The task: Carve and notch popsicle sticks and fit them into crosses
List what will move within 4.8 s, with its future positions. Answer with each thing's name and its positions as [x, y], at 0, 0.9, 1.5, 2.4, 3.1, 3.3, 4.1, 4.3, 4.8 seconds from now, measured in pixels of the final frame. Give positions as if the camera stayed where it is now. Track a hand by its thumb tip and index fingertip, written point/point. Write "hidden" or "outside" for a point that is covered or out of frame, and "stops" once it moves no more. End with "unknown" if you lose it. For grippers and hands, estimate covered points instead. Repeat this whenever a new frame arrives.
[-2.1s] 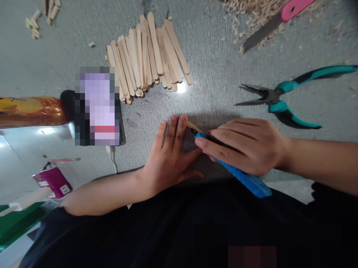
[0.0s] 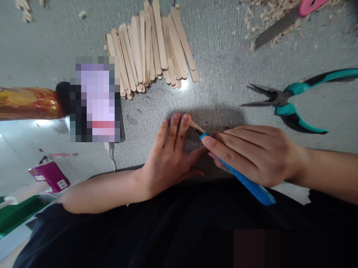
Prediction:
blue utility knife: [237, 173] [247, 177] [247, 175] [257, 176] [247, 195] [276, 205] [264, 167] [267, 159] [271, 153]
wooden popsicle stick: [198, 128] [199, 129] [198, 128] [202, 129] [194, 134] [189, 132] [190, 131] [191, 127] [196, 130]
left hand: [201, 173]/[208, 136] [201, 172]/[215, 135] [199, 172]/[216, 133] [196, 162]/[192, 154] [198, 147]/[186, 155] [191, 140]/[183, 152] [184, 140]/[183, 131] [190, 139]/[188, 119] [192, 143]/[202, 116]
right hand: [213, 151]/[204, 144] [218, 152]/[208, 148] [219, 153]/[209, 146] [219, 153]/[219, 149] [207, 169]/[208, 166] [219, 181]/[224, 174] [216, 148]/[205, 139] [217, 145]/[205, 135] [216, 147]/[206, 135]

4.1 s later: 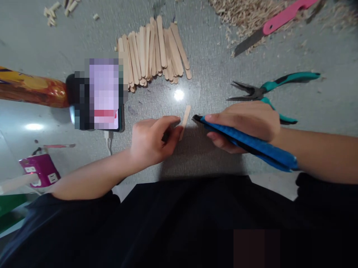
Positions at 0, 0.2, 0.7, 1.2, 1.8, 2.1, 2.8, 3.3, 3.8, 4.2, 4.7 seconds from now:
blue utility knife: [246, 142] [248, 135] [250, 128] [242, 127] [243, 127] [243, 129] [243, 134] [247, 131] stops
wooden popsicle stick: [185, 121] [186, 120] [191, 123] [191, 123] [191, 126] [190, 129] stops
left hand: [180, 129]/[179, 122] [185, 130]/[183, 111] [187, 136]/[196, 109] [188, 136]/[196, 107] [189, 138]/[200, 109] [188, 144]/[203, 109] [189, 147]/[203, 110] [189, 147]/[203, 111] [191, 147]/[201, 110] [191, 147]/[200, 109] [189, 144]/[203, 111]
right hand: [208, 134]/[197, 121] [208, 130]/[198, 120] [207, 131]/[198, 121] [206, 131]/[193, 124] [206, 133]/[191, 125] [206, 134]/[188, 127] [207, 136]/[189, 132] [209, 136]/[191, 130] stops

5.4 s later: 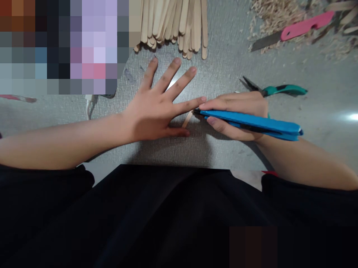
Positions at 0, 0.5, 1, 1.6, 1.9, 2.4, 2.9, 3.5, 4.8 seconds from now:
blue utility knife: [249, 123] [253, 118] [256, 124] [228, 147] [224, 148] [228, 148] [233, 144] [237, 139] [242, 162]
wooden popsicle stick: [189, 118] [188, 118] [188, 118] [188, 118] [187, 119] [188, 119] [187, 120] [186, 119] [186, 107]
left hand: [184, 133]/[208, 98] [183, 130]/[209, 98] [182, 132]/[211, 97] [180, 128]/[207, 98] [183, 125]/[205, 97] [185, 127]/[204, 98] [184, 131]/[209, 100] [180, 129]/[210, 98] [182, 125]/[183, 107]
right hand: [209, 122]/[195, 113] [209, 118]/[193, 111] [209, 119]/[201, 107] [206, 131]/[194, 131] [200, 129]/[197, 129] [202, 128]/[197, 132] [199, 129]/[197, 135] [201, 125]/[201, 136] [212, 142]/[199, 148]

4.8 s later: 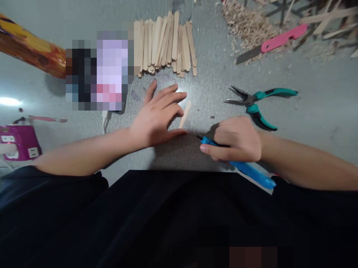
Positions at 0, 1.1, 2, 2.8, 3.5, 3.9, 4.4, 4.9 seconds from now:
blue utility knife: [237, 163] [220, 104] [209, 127] stops
left hand: [183, 132]/[182, 116] [166, 117]/[167, 120] [173, 113]/[169, 116] [174, 114]/[170, 119] [175, 114]/[169, 118] [176, 114]/[170, 118] [177, 115]/[169, 119] [176, 115]/[168, 120]
right hand: [210, 146]/[197, 152] [219, 129]/[222, 102] [198, 129]/[195, 119] [196, 127]/[191, 114] [197, 128]/[191, 113] [198, 128]/[191, 113] [196, 127]/[192, 112] [198, 127]/[195, 114]

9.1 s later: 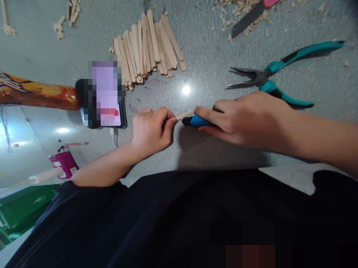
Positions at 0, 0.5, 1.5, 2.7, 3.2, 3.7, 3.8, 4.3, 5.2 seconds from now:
blue utility knife: [214, 122] [212, 122] [212, 121] [218, 115] [201, 142] [210, 127] [211, 119] [210, 98] [212, 120]
wooden popsicle stick: [183, 116] [183, 116] [183, 116] [179, 113] [179, 120] [175, 126] [178, 125] [188, 116] [188, 113]
left hand: [175, 119]/[170, 124] [175, 120]/[170, 125] [174, 120]/[168, 126] [171, 117]/[168, 123] [185, 132]/[180, 135] [182, 129]/[175, 133] [181, 125]/[172, 134] [176, 122]/[168, 134] [176, 121]/[168, 131]
right hand: [204, 127]/[196, 111] [201, 126]/[196, 110] [204, 127]/[196, 108] [204, 123]/[203, 111] [200, 142]/[178, 126] [207, 128]/[186, 122] [207, 122]/[188, 115] [202, 106]/[196, 94] [199, 127]/[205, 118]

